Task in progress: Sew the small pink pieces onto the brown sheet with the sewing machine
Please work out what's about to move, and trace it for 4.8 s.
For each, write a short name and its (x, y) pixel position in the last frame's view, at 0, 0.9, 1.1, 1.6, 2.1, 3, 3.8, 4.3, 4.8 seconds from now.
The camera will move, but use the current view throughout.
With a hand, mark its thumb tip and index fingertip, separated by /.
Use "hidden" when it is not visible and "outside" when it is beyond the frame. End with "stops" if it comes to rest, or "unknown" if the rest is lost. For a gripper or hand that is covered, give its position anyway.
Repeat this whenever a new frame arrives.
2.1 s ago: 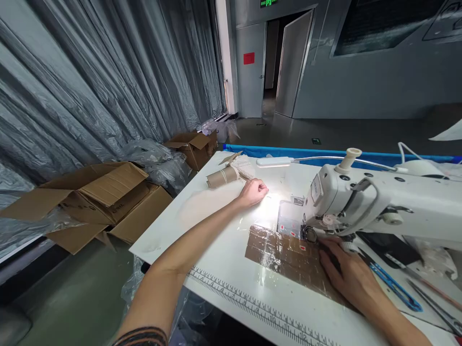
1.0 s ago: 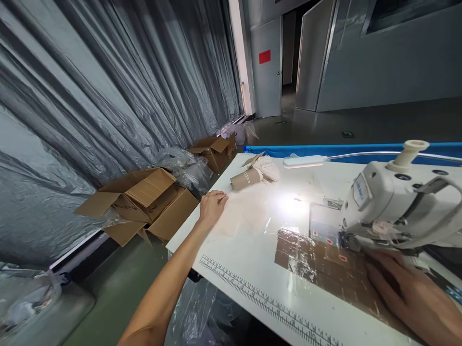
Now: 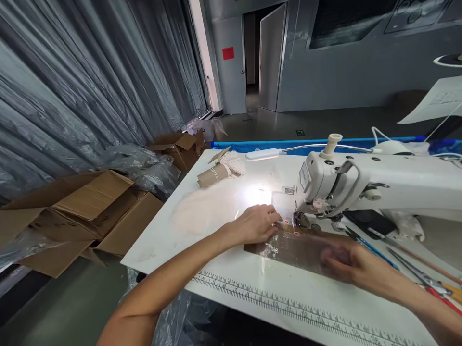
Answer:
sheer pale pink fabric piece: (278, 240) (293, 244) (288, 242) (284, 242) (278, 240) (291, 244) stops
left hand: (276, 229)/(280, 225) (285, 237)/(284, 233) (283, 232)/(282, 223) (275, 239)/(272, 235) (268, 229)/(267, 221) (290, 269)/(290, 272) (290, 272)/(291, 277) (297, 249)/(294, 243) (298, 235)/(293, 222)
right hand: (318, 261)/(305, 243) (310, 243)/(312, 244) (296, 238)/(288, 234) (308, 255)/(291, 241) (308, 256)/(291, 238) (312, 250)/(294, 236) (317, 256)/(298, 247) (314, 262)/(296, 254) (312, 250)/(296, 239)

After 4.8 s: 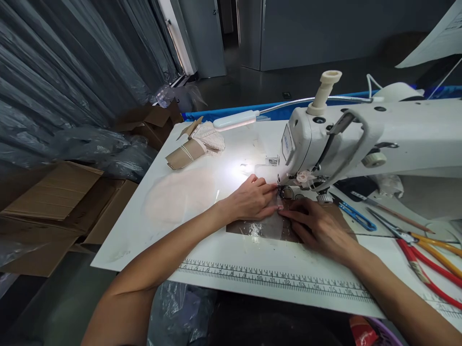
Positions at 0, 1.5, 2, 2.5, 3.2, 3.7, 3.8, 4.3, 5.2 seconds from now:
sheer pale pink fabric piece: (273, 217) (272, 215) (273, 217) (275, 214) (271, 202) stops
left hand: (280, 209)/(276, 196) (278, 211)/(279, 195) (277, 214)/(275, 211) (277, 217)/(278, 205) (273, 203)/(272, 189) (276, 222)/(275, 221) (276, 220)/(274, 221) (278, 216)/(279, 216) (277, 225)/(274, 224)
right hand: (294, 222)/(279, 214) (294, 224)/(278, 212) (293, 224)/(278, 213) (293, 222)/(280, 206) (304, 208)/(291, 200) (300, 205)/(293, 206) (301, 202)/(295, 206) (300, 207)/(289, 202) (294, 215)/(281, 203)

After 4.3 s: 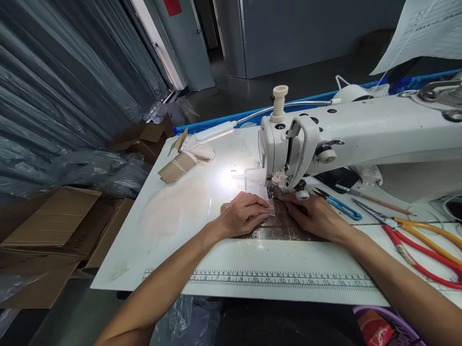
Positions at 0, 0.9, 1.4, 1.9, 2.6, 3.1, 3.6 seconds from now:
sheer pale pink fabric piece: (263, 204) (264, 206) (262, 203) (261, 201) (260, 201) (259, 197) (258, 190)
left hand: (268, 217)/(269, 217) (268, 225)/(267, 225) (267, 235)/(266, 227) (266, 233)/(266, 223) (266, 227)/(268, 211) (266, 222)/(267, 203) (267, 219)/(265, 198)
right hand: (289, 206)/(279, 202) (285, 214)/(272, 204) (285, 220)/(270, 211) (284, 216)/(270, 207) (282, 215)/(270, 206) (282, 213)/(272, 204) (291, 196)/(284, 196)

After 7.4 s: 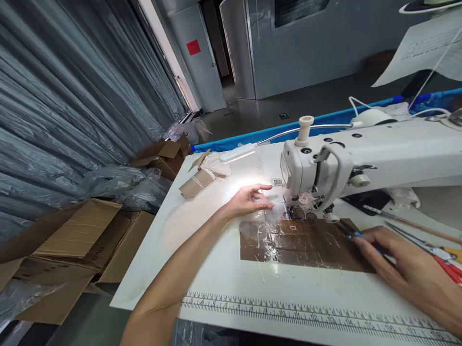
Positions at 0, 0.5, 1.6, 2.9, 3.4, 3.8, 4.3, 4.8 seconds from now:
blue thread snips: (362, 240) hidden (285, 212) stops
left hand: (274, 210)/(273, 191) (289, 225)/(288, 203) (287, 224)/(284, 194) (287, 226)/(285, 194) (280, 227)/(281, 193) (284, 217)/(281, 196) (284, 219)/(281, 199) (283, 218)/(278, 195)
right hand: (357, 246)/(358, 251) (306, 222)/(310, 234) (288, 220)/(298, 228) (285, 214)/(294, 230) (306, 217)/(309, 220) (306, 219)/(309, 223) (291, 219)/(295, 219) (290, 217)/(293, 223)

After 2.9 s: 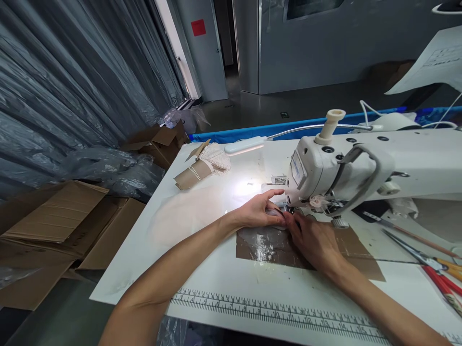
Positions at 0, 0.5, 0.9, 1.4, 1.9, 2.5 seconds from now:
left hand: (287, 227)/(286, 193) (279, 227)/(282, 193) (284, 218)/(282, 196) (284, 219)/(281, 198) (283, 218)/(278, 194) (282, 216)/(276, 187)
right hand: (286, 214)/(292, 231) (306, 219)/(307, 222) (307, 221)/(307, 225) (291, 220)/(293, 220) (290, 218)/(291, 224) (299, 220)/(299, 227)

